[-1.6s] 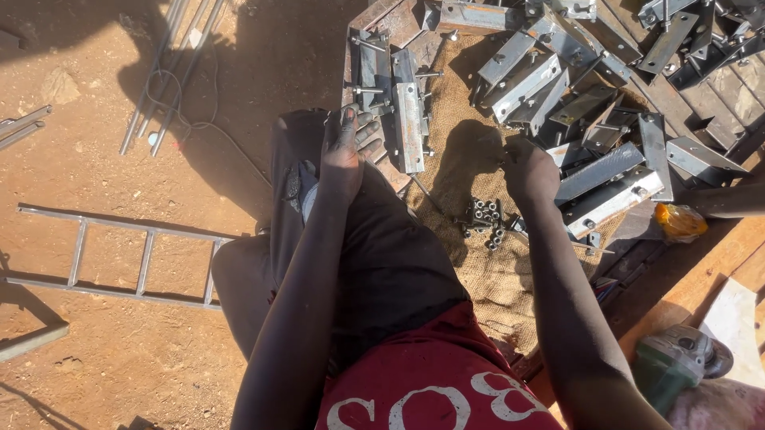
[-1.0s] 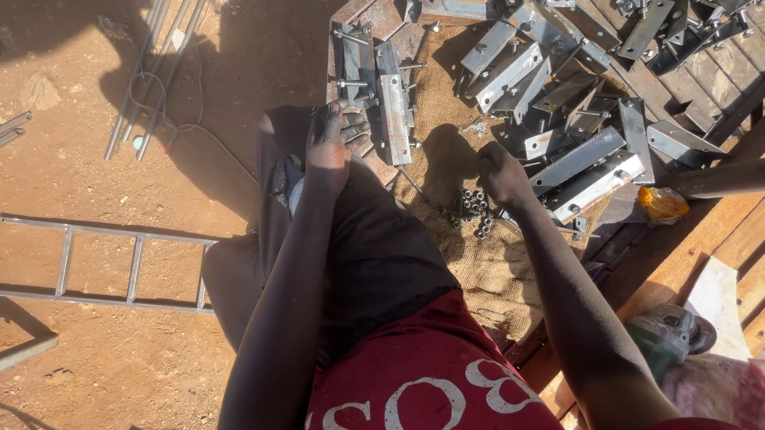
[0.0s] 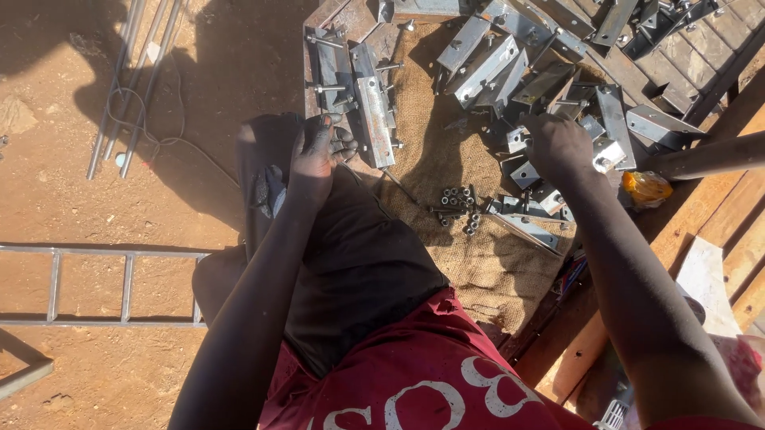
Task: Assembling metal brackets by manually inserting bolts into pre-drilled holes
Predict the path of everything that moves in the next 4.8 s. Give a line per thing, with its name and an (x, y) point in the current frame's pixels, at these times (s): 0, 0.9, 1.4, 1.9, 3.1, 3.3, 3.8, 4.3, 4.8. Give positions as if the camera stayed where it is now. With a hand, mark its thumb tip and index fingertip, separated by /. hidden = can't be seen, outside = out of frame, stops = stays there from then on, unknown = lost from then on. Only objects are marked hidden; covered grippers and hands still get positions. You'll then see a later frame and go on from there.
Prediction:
steel angle bracket with rust streak: hidden (537, 102) (423, 140) (359, 154) (350, 161) stops
steel hex nut: hidden hidden hidden hidden hidden hidden (445, 163) (396, 148) (388, 140)
left hand: (329, 120)/(337, 120) (323, 118)/(339, 114) (357, 152)/(371, 132) (337, 121)/(326, 121) (322, 119)/(320, 118) (323, 122)/(321, 122) (329, 113)/(332, 119) (331, 116)/(338, 120) (337, 128)/(362, 137)
right hand: (533, 148)/(526, 133) (527, 116)/(542, 101) (447, 89)/(460, 108) (446, 143)/(442, 136) (439, 208)/(431, 203) (438, 202)/(435, 198) (446, 170)/(447, 161) (396, 151)/(394, 146) (372, 146)/(377, 148)

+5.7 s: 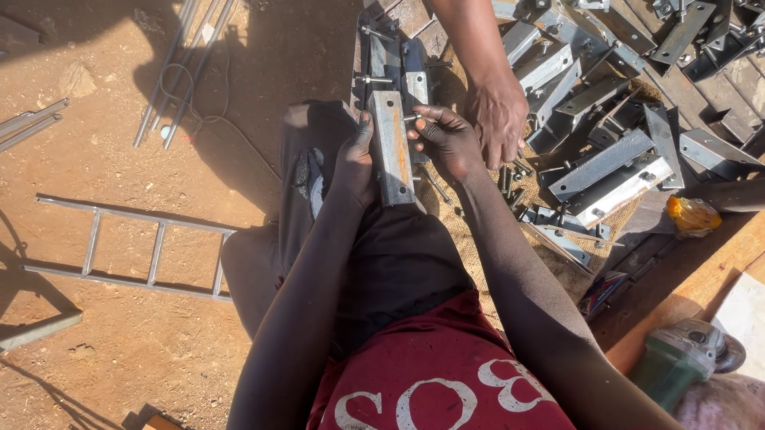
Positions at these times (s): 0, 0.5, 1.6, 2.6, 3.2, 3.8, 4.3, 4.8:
steel angle bracket with rust streak: (392, 148) (395, 149) (385, 133) (371, 142) stops
left hand: (376, 106)/(401, 122) (379, 108)/(399, 121) (364, 109)/(384, 108) (341, 115)/(364, 114) (346, 115)/(365, 117) (339, 111)/(367, 116) (343, 113)/(369, 117) (345, 110)/(371, 111)
right hand: (416, 120)/(418, 112) (443, 110)/(415, 112) (424, 156)/(428, 138) (411, 171)/(411, 159) (414, 167)/(412, 165) (415, 154)/(412, 169) (415, 147)/(413, 163) (422, 151)/(416, 178)

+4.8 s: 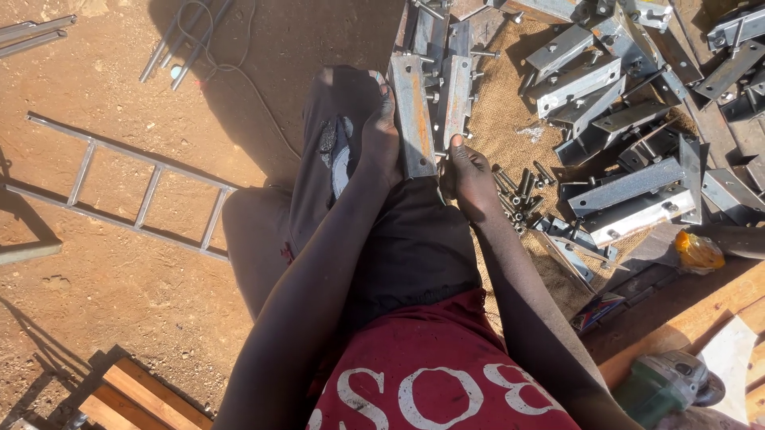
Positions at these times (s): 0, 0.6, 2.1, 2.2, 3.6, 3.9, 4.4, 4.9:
steel angle bracket with rust streak: (412, 116) (405, 115) (415, 118) (417, 117) (430, 132) (417, 125) stops
steel bolt: hidden hidden hidden hidden (443, 76) (431, 75) (413, 73) (415, 71)
steel bolt: hidden hidden hidden hidden hidden (458, 94) (440, 153) hidden
left hand: (397, 78)/(417, 86) (385, 80)/(409, 90) (396, 82)/(406, 87) (396, 85)/(401, 89) (422, 95)/(443, 90) (397, 85)/(439, 94) (396, 90)/(421, 103) (398, 89)/(420, 103)
right hand: (460, 139)/(447, 166) (470, 157)/(461, 140) (497, 186)/(519, 174) (493, 182)/(513, 176) (439, 82)/(445, 77) (467, 88)/(470, 98) (431, 156)/(433, 157) (430, 177)/(437, 131)

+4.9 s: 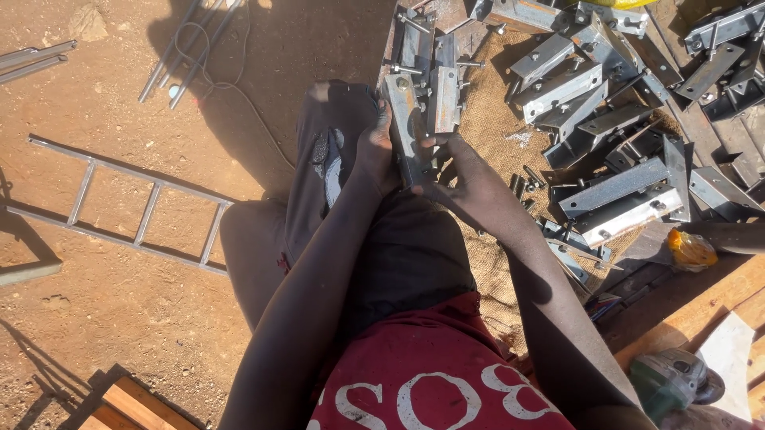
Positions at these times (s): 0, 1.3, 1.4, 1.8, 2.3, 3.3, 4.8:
steel angle bracket with rust streak: (406, 131) (412, 142) (413, 143) (409, 145) (407, 149) stops
steel bolt: (403, 82) hidden hidden hidden hidden (423, 100) (418, 105)
steel hex nut: hidden hidden hidden hidden (520, 158) (439, 96) (431, 100)
left hand: (387, 101)/(409, 113) (412, 87)/(410, 102) (414, 84)/(403, 96) (405, 90)/(399, 96) (402, 93)/(397, 96) (399, 100)/(425, 101) (393, 109)/(408, 98)
right hand: (420, 183)/(425, 139) (536, 190)/(532, 176) (534, 193)/(532, 179) (529, 190)/(536, 186) (520, 167)/(528, 155) (437, 101)/(434, 90) (454, 109)/(459, 77)

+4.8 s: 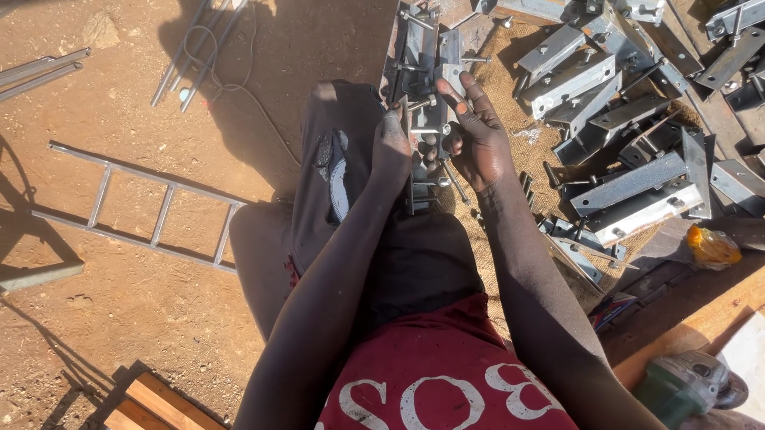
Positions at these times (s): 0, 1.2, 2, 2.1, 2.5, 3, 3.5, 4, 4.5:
steel angle bracket with rust streak: (409, 155) (408, 155) (409, 158) (410, 157) (414, 157) (401, 148) (428, 137) (420, 128) (424, 132)
steel bolt: (420, 105) (419, 106) (415, 112) (417, 112) (425, 110) (405, 100) hidden hidden hidden
steel bolt: (423, 201) (422, 200) (422, 203) (423, 202) (425, 203) (426, 189) (459, 139) hidden hidden
left hand: (394, 111)/(409, 98) (415, 98)/(415, 93) (404, 100)/(411, 96) (400, 98)/(406, 93) (395, 98)/(399, 95) (382, 100)/(383, 100) (454, 127)/(454, 133) (435, 123)/(433, 129) (444, 125)/(440, 139)
right hand: (456, 109)/(461, 75) (426, 106)/(425, 89) (422, 100)/(418, 101) (421, 110)/(420, 124) (453, 88)/(439, 117) (424, 198)/(420, 197) (459, 143)/(451, 151) (470, 142)/(472, 136) (481, 101)/(461, 93)

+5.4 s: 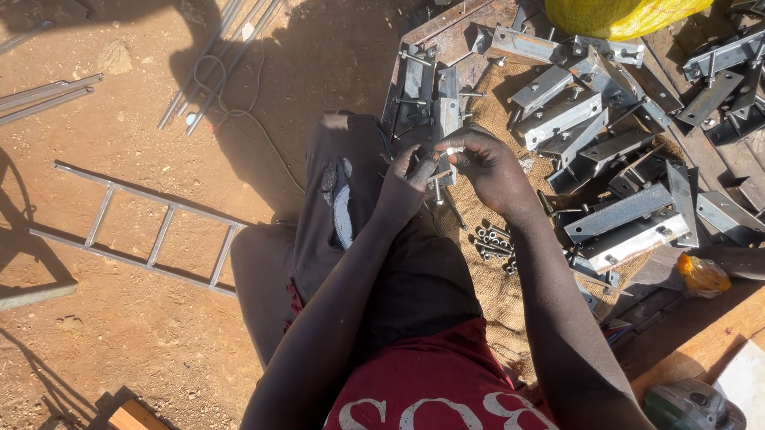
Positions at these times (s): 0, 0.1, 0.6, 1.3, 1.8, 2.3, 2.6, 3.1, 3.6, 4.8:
steel angle bracket with rust streak: (418, 161) (415, 161) (418, 166) (414, 161) (415, 157) (414, 165) (413, 166) (411, 166) (411, 166) (439, 137)
left hand: (434, 156)/(438, 158) (437, 153)/(438, 156) (435, 158)/(427, 149) (438, 152)/(432, 142) (430, 155)/(424, 146) (430, 156)/(423, 147) (434, 155)/(431, 150) (431, 156)/(432, 148) (428, 153)/(429, 143) (373, 126)/(393, 120)
right hand: (447, 152)/(435, 141) (446, 153)/(433, 144) (446, 155)/(442, 149) (466, 147)/(458, 120) (465, 139)/(459, 114) (434, 160)/(433, 151) (439, 154)/(439, 160) (437, 160)/(435, 164) (432, 162)/(430, 150) (448, 144)/(447, 144)

